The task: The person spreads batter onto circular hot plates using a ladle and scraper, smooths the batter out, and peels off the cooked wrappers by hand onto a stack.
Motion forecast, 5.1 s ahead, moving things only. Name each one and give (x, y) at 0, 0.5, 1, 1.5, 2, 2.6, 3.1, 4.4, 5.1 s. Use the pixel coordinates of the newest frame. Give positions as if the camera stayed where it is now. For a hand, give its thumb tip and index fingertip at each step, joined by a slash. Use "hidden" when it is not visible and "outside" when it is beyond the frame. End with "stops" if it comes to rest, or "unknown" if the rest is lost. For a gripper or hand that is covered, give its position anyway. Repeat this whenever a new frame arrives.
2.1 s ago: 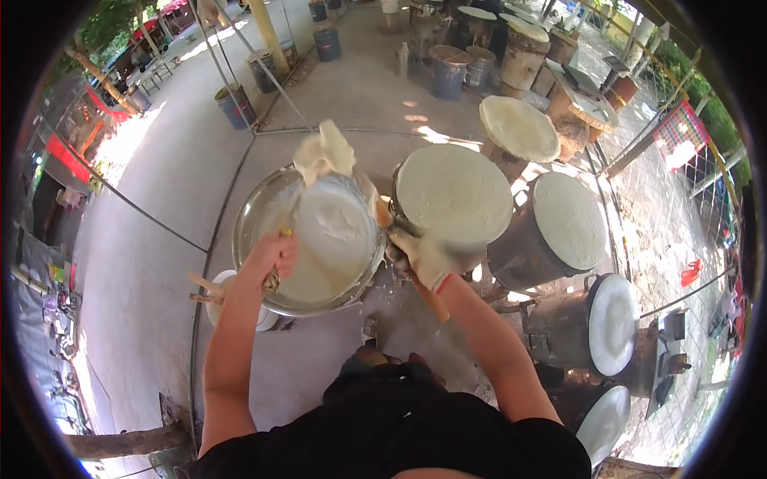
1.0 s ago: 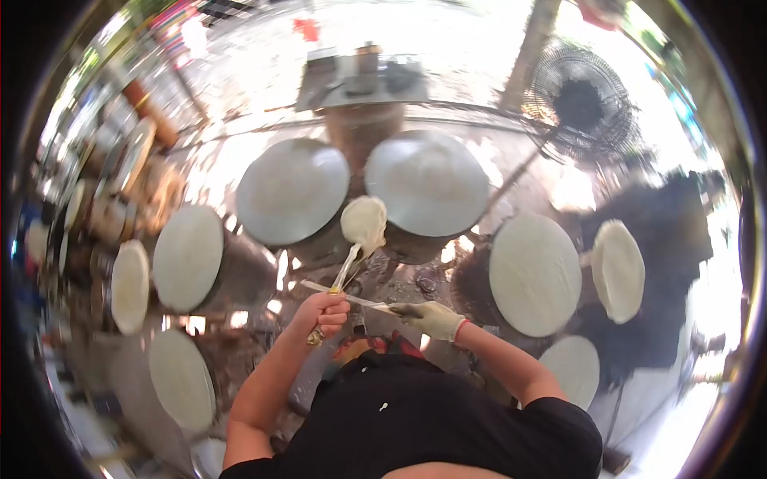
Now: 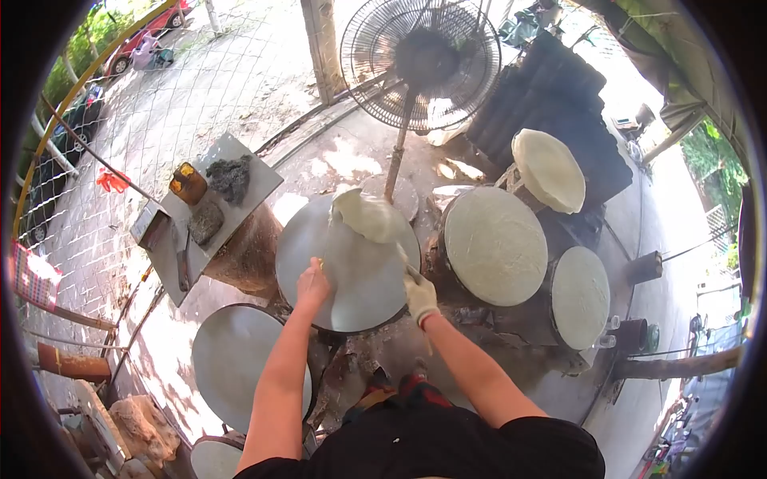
metal ladle with yellow grip: (326, 234) (300, 231) (273, 258) (272, 296) (263, 311) (278, 313) (344, 347) (253, 447) (291, 468)
long flat scraper with wooden handle: (407, 263) (367, 254) (378, 243) (346, 244) (354, 251) (346, 251) (363, 273) (351, 361) (376, 341)
left hand: (320, 273)/(316, 265) (294, 281)/(290, 273) (261, 313)/(260, 287) (275, 354)/(265, 337) (304, 354)/(304, 356) (322, 347)/(318, 350) (384, 394)/(371, 390) outside/(303, 475) outside
right hand: (401, 274)/(401, 270) (371, 272)/(369, 270) (382, 261)/(380, 257) (363, 258)/(359, 253) (384, 251)/(380, 254) (362, 248)/(363, 251) (389, 258)/(385, 262) (352, 384)/(355, 378) (382, 360)/(382, 355)

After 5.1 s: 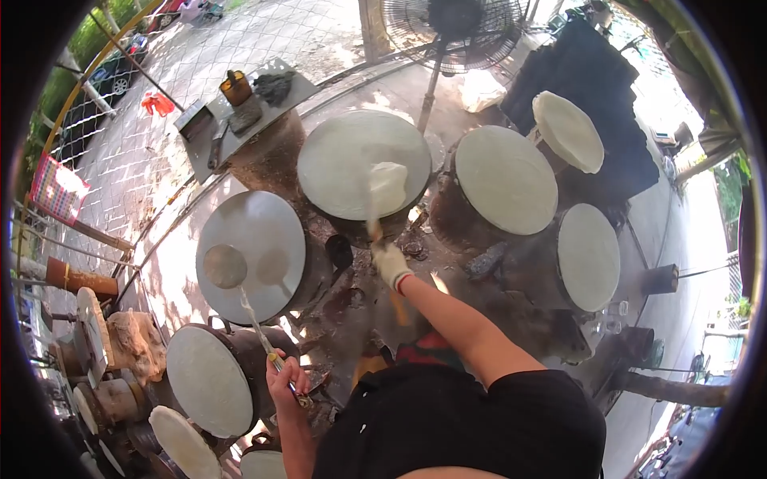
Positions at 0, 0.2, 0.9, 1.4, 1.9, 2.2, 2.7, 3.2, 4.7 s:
metal ladle with yellow grip: (248, 307) (280, 290) (378, 220) (352, 230) (376, 216) (385, 223) (370, 188) (374, 172) (192, 263)
long flat scraper with wooden handle: (375, 230) (409, 220) (442, 208) (450, 172) (413, 155) (409, 155) (431, 215) (409, 183) (256, 227)
left hand: (287, 363)/(284, 355) (320, 346)/(316, 336) (415, 280)/(406, 269) (376, 290)/(372, 280) (393, 266)/(389, 260) (398, 263)/(399, 260) (399, 218)/(392, 220) (388, 206)/(389, 205) (201, 300)/(191, 284)
right hand: (377, 249)/(378, 248) (416, 242)/(416, 242) (462, 224)/(459, 226) (443, 185)/(437, 188) (429, 165)/(424, 168) (428, 162)/(424, 165) (432, 215)/(430, 225) (428, 196)/(424, 195) (258, 241)/(263, 241)

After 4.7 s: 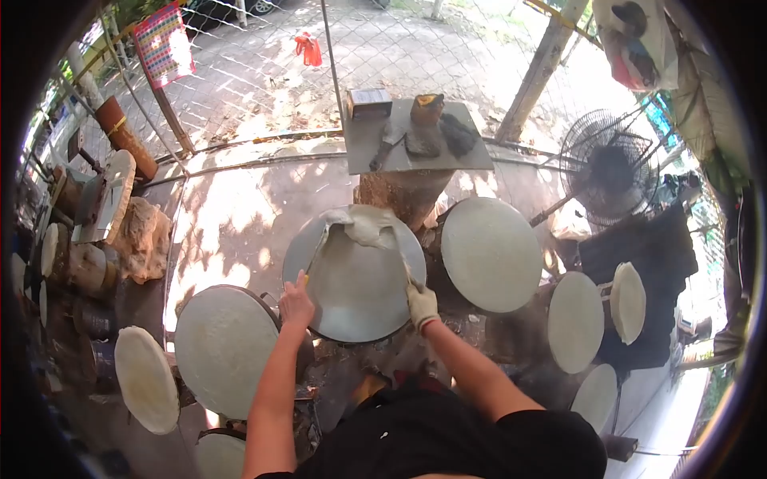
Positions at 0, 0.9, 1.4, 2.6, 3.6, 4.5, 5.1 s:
metal ladle with yellow grip: (316, 253) (283, 292) (277, 313) (366, 365) (288, 442) (327, 452) (421, 396)
long flat scraper with wooden handle: (406, 266) (357, 268) (371, 242) (381, 263) (358, 361) (378, 365) (446, 315)
left hand: (304, 294)/(302, 272) (289, 339)/(280, 323) (312, 350)/(306, 344) (402, 405)/(384, 399) (328, 477)/(320, 467) (367, 478)/(361, 468) (452, 427)/(445, 417)
right hand: (405, 281)/(402, 280) (376, 279)/(374, 281) (385, 255)/(382, 255) (401, 264)/(398, 267) (362, 387)/(362, 379) (399, 386)/(396, 381) (458, 325)/(453, 322)

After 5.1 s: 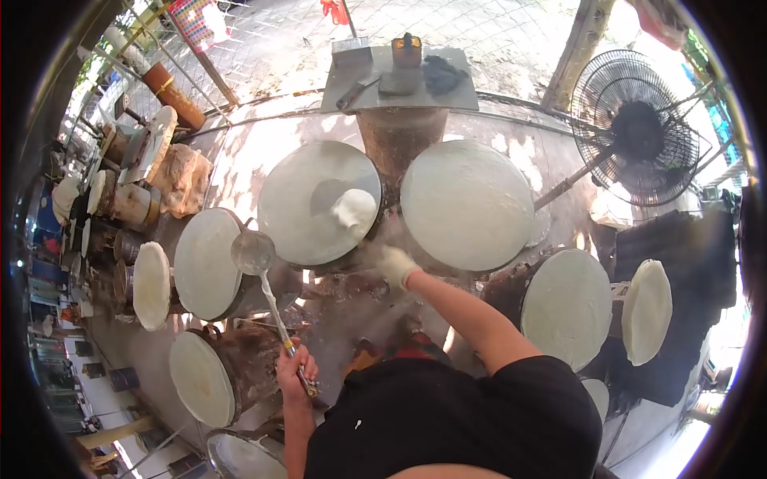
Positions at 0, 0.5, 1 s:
metal ladle with yellow grip: (272, 303) (268, 293) (273, 285)
long flat scraper with wooden handle: (369, 249) (363, 193) (374, 204)
left hand: (296, 352)/(297, 339) (284, 347)/(286, 335) (280, 332)/(283, 325)
right hand: (379, 262)/(380, 260) (369, 206)/(370, 202) (377, 226)/(381, 221)

